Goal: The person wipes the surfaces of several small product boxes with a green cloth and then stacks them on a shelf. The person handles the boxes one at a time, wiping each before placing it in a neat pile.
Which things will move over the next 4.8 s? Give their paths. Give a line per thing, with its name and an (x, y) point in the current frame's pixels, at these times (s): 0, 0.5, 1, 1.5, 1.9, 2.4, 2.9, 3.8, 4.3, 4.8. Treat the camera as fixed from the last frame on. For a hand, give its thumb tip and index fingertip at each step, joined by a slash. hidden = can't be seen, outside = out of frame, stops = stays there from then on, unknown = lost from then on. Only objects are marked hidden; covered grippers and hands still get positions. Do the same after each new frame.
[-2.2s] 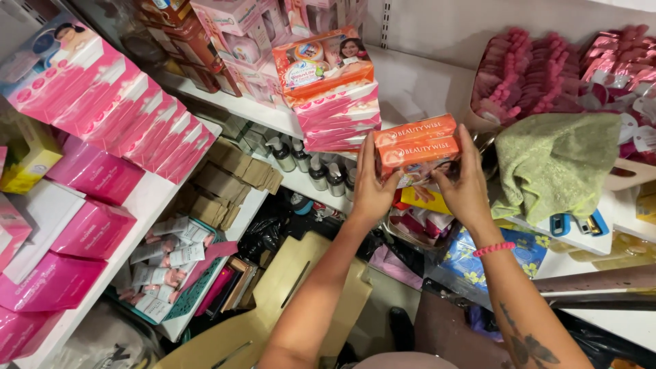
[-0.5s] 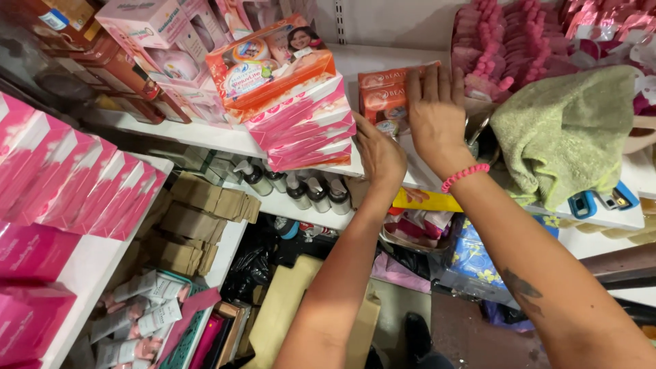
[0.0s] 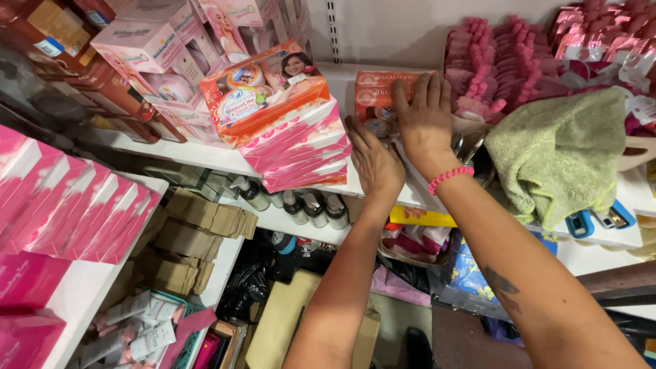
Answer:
single orange Beauty Wise box: (264, 92) (264, 92) (277, 75) (396, 107) (419, 168) (394, 147) (383, 126) (390, 125) (379, 120) (397, 128)
single blue and pink Beauty Wise box: (289, 129) (289, 129) (289, 129) (289, 129) (289, 129) (289, 129) (289, 129) (289, 129) (289, 129) (252, 142)
left hand: (391, 144)/(349, 119) (380, 142)/(375, 114) (248, 101)/(239, 102) (350, 151)/(314, 114) (377, 185)/(359, 161) (389, 181)/(366, 153) (395, 177)/(378, 145) (392, 171)/(364, 137) (390, 171)/(378, 136) (254, 131)/(224, 128)
right hand: (405, 112)/(402, 79) (390, 100)/(401, 62) (325, 59)/(325, 69) (425, 134)/(438, 90) (443, 187)/(468, 131) (421, 166)/(433, 125) (423, 137)/(423, 102) (409, 132)/(405, 100) (403, 119)/(401, 91) (324, 95)/(329, 91)

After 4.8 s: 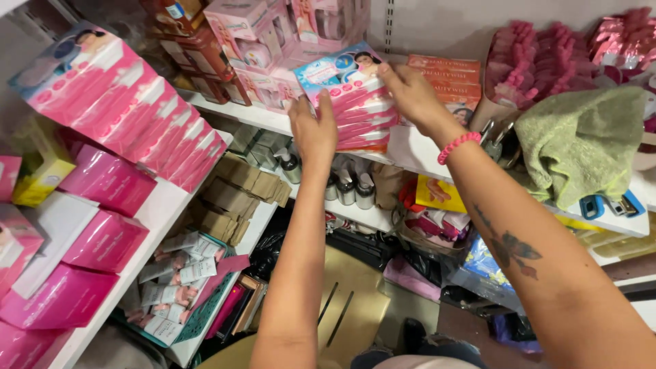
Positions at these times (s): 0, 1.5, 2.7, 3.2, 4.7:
pair of orange Beauty Wise boxes: (445, 71) (445, 71) (440, 55) (426, 38) (422, 22)
single orange Beauty Wise box: (451, 100) (451, 100) (428, 71) (420, 53) (413, 36)
single blue and pink Beauty Wise box: (343, 77) (435, 119) (429, 100) (419, 78) (407, 59)
left hand: (322, 91)/(295, 89) (440, 157)/(403, 127) (449, 136)/(403, 109) (435, 120)/(406, 96) (423, 89)/(391, 69)
right hand: (384, 67)/(387, 67) (447, 140)/(458, 81) (450, 131)/(443, 60) (439, 111)/(431, 44) (453, 36)/(431, 30)

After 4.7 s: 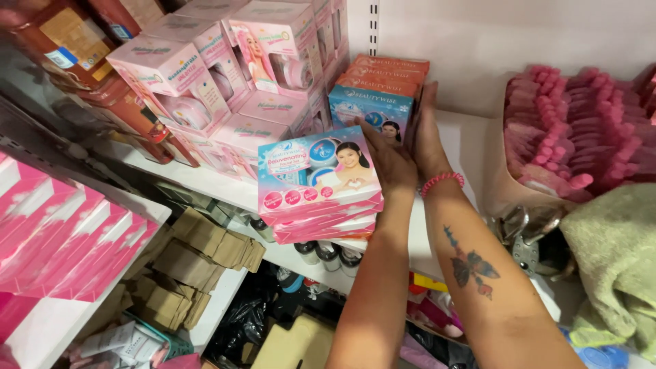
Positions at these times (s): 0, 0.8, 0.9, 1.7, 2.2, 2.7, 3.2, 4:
pair of orange Beauty Wise boxes: (390, 69) (364, 78) stops
single orange Beauty Wise box: (379, 83) (358, 93) stops
single blue and pink Beauty Wise box: (371, 113) (358, 111) (361, 111) (344, 115) stops
stack of blue-pink and orange boxes: (320, 186) (320, 186) (320, 186) (320, 186) (309, 192) (300, 208) (318, 212) (312, 170)
left hand: (396, 141)/(357, 118) (384, 134)/(349, 118) (384, 131)/(349, 116) (389, 226)/(383, 207) (264, 168)/(289, 174) (283, 184)/(300, 180) (318, 229)/(303, 161) (316, 205)/(290, 171)
right hand: (426, 86)/(403, 74) (408, 90)/(404, 82) (406, 93)/(409, 82) (402, 154)/(403, 143) (382, 159)/(362, 174) (371, 181)/(359, 181) (353, 259)/(406, 165) (345, 224)/(404, 152)

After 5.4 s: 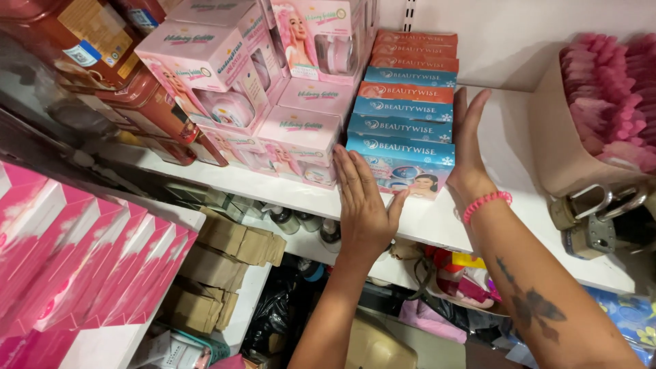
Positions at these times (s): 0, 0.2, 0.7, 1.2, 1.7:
right hand: (490, 95)/(454, 86) (487, 75)/(445, 63) (486, 53)/(444, 43) (481, 111)/(440, 92) (451, 160)/(465, 126)

